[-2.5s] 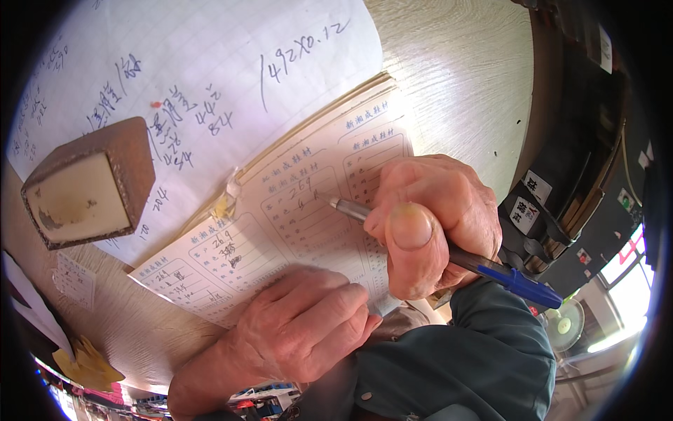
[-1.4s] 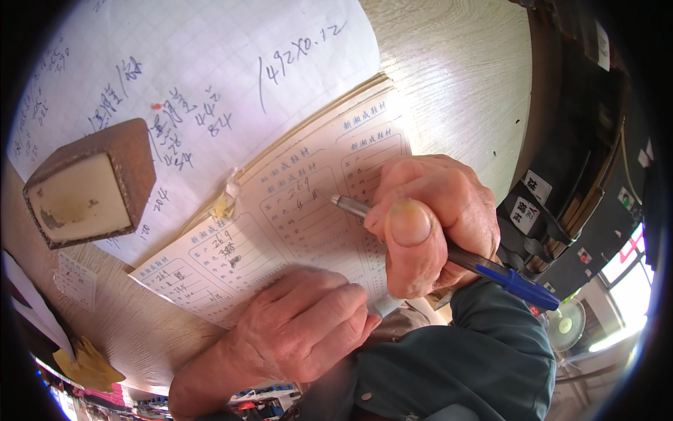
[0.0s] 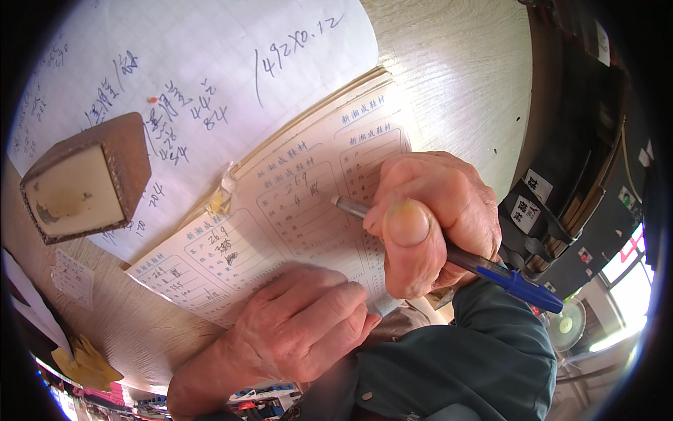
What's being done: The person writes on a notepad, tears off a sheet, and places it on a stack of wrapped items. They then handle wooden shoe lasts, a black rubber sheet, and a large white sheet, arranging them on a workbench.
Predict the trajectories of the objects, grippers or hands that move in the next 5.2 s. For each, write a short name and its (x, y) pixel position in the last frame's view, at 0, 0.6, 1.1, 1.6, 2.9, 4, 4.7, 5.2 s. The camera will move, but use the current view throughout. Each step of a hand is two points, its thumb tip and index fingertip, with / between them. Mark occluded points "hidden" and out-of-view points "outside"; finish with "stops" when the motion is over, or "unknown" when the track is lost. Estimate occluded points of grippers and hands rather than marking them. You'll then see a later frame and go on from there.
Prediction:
blue-capped ballpoint pen: (448, 253) (447, 270) (444, 277) (443, 278) (447, 281) (447, 282) (438, 283) (441, 283)
left hand: (361, 316)/(362, 305) (364, 313)/(355, 307) (370, 312)/(362, 304) (376, 315)/(363, 308) (375, 316)/(367, 307) (373, 319)/(366, 310) stops
right hand: (392, 224)/(390, 212) (392, 274)/(386, 240) (391, 271)/(383, 245) (391, 279)/(385, 242) (387, 272)/(389, 249) (394, 276)/(390, 251) (382, 275)/(386, 252) (390, 278)/(389, 252)

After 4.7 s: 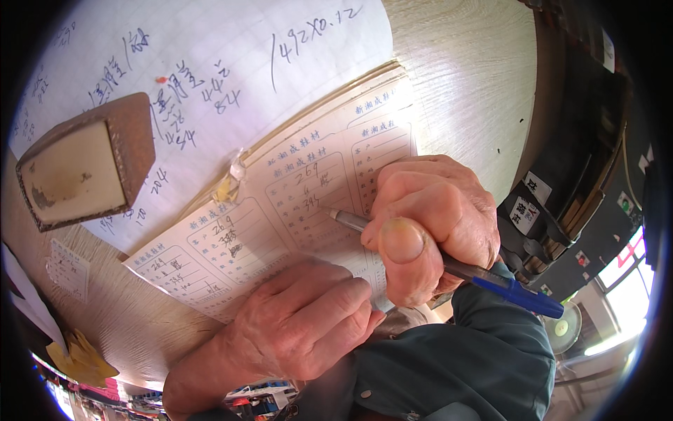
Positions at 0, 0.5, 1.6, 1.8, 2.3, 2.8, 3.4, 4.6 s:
blue-capped ballpoint pen: (447, 264) (450, 264) (437, 259) (440, 257) (438, 273) (432, 274) (426, 270) (464, 190)
left hand: (365, 311)/(355, 302) (366, 310)/(356, 301) (364, 311)/(355, 298) (367, 311)/(357, 299) (361, 308)/(352, 298) (366, 305)/(359, 292) (361, 306)/(350, 295) (345, 297)/(345, 289)
right hand: (384, 251)/(386, 230) (393, 254)/(391, 230) (380, 254)/(379, 223) (385, 252)/(382, 222) (379, 265)/(380, 239) (372, 261)/(377, 236) (365, 260)/(370, 233) (453, 144)/(434, 199)

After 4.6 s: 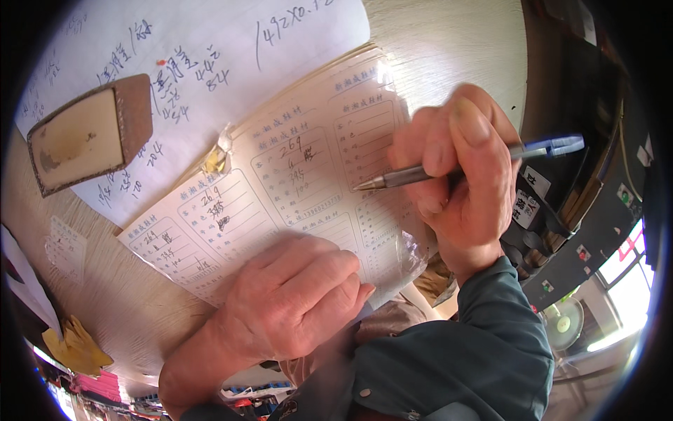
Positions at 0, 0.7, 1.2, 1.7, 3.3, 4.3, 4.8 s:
blue-capped ballpoint pen: (469, 163) (503, 244) (503, 244) (499, 244) (488, 244) (487, 238) (481, 241)
left hand: (351, 285)/(351, 276) (400, 299)/(403, 287) (399, 296)/(395, 291) (397, 296)/(393, 291) (392, 295)/(389, 288) (388, 293)/(383, 287) (382, 289)/(383, 277)
right hand: (456, 115)/(439, 176) (451, 210)/(453, 217) (487, 235)/(449, 228) (474, 240)/(443, 226) (423, 205)/(442, 219) (453, 221)/(433, 217) (440, 223)/(426, 223)

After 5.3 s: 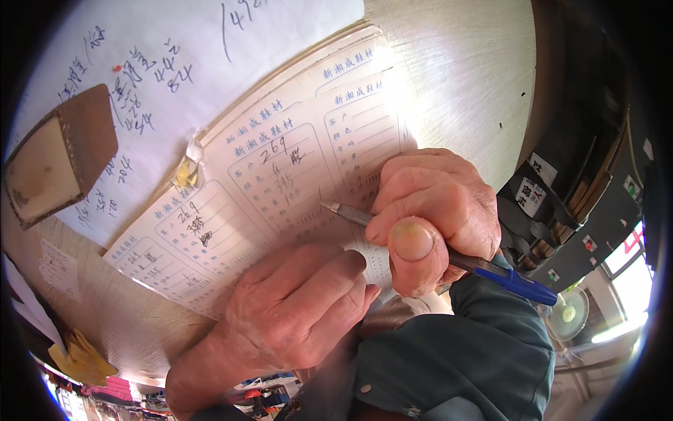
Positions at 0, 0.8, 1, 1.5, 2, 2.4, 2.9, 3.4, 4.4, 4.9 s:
blue-capped ballpoint pen: (444, 255) (444, 254) (444, 253) (450, 253) (453, 253) (460, 252) (473, 201) (471, 161) (421, 196) (503, 146)
pad of printed label sheets: (289, 223) (289, 223) (289, 223) (289, 223) (289, 223) (289, 223) (289, 223) (289, 223) (281, 271) (305, 290)
left hand: (360, 285)/(354, 277) (358, 291)/(354, 278) (357, 291)/(353, 279) (356, 292)/(351, 281) (357, 292)/(351, 282) (359, 293)/(354, 282) (359, 280)/(361, 272) (245, 312)/(218, 295) (231, 316)/(178, 286) (215, 312)/(199, 295)
right hand: (397, 249)/(382, 227) (359, 213)/(392, 226) (359, 212)/(391, 226) (369, 205)/(398, 223) (382, 216)/(399, 223) (396, 229)/(400, 221) (478, 145)/(439, 184) (449, 104)/(408, 147) (371, 146)/(333, 150) (437, 88)/(440, 65)

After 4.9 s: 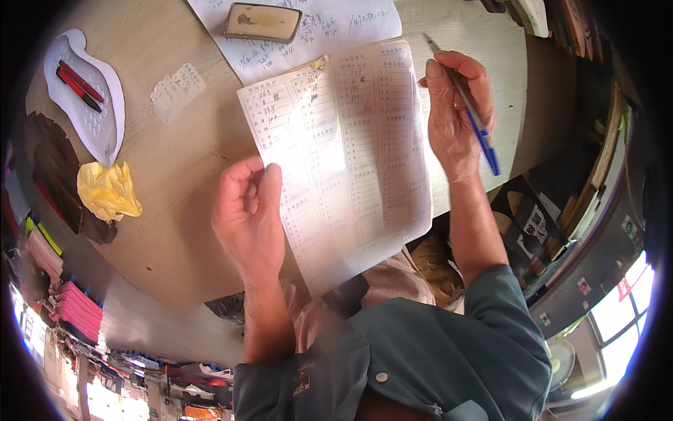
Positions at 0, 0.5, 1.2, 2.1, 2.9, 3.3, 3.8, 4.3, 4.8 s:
blue-capped ballpoint pen: (466, 100) (434, 85) stops
pad of printed label sheets: (345, 163) (350, 158) (348, 155) (347, 159) (345, 159) (343, 156) (349, 157) (347, 183) (347, 183)
white handwritten label sticker: (274, 114) (274, 114) (280, 120) (276, 121) (272, 120) (274, 112) (349, 61) (182, 246) (125, 312)
left hand: (272, 171)/(265, 158) (278, 175)/(274, 162) (287, 169)/(282, 167) (294, 171)/(286, 167) (292, 170)/(286, 166) (285, 169)/(282, 165) (286, 170)/(281, 165) (277, 243)/(259, 238) (253, 273)/(253, 267)
right hand: (431, 68)/(432, 58) (378, 137)/(366, 120) (320, 161)/(299, 145) (312, 152)/(298, 142) (305, 148)/(292, 140) (309, 133)/(299, 127) (412, 62)/(401, 57) (186, 265)/(189, 249) (121, 309)/(119, 308)

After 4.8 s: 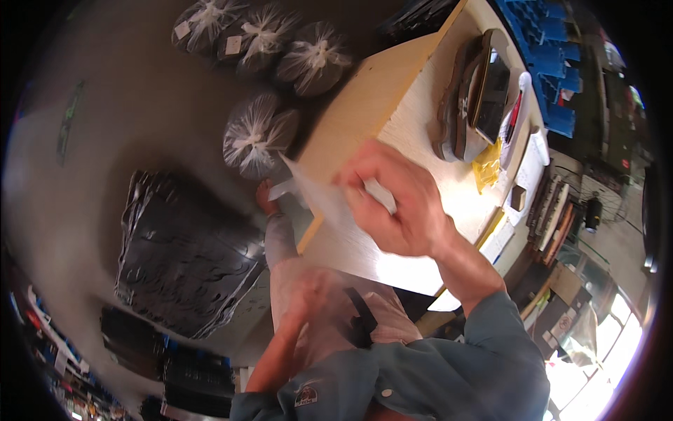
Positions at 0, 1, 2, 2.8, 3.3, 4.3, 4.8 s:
white handwritten label sticker: (319, 195) hidden (299, 66) hidden hidden hidden hidden
left hand: (326, 279)/(327, 274) (295, 248)/(293, 248) (294, 246)/(292, 247) (389, 335)/(394, 330) (485, 225)/(496, 223) (481, 227)/(488, 227) (489, 221)/(500, 219)
right hand: (356, 191)/(348, 185) (309, 53)/(319, 53) (294, 57)/(299, 59) (470, 267)/(476, 265) (488, 242)/(493, 239) (493, 244)/(497, 242) (494, 232)/(503, 225)

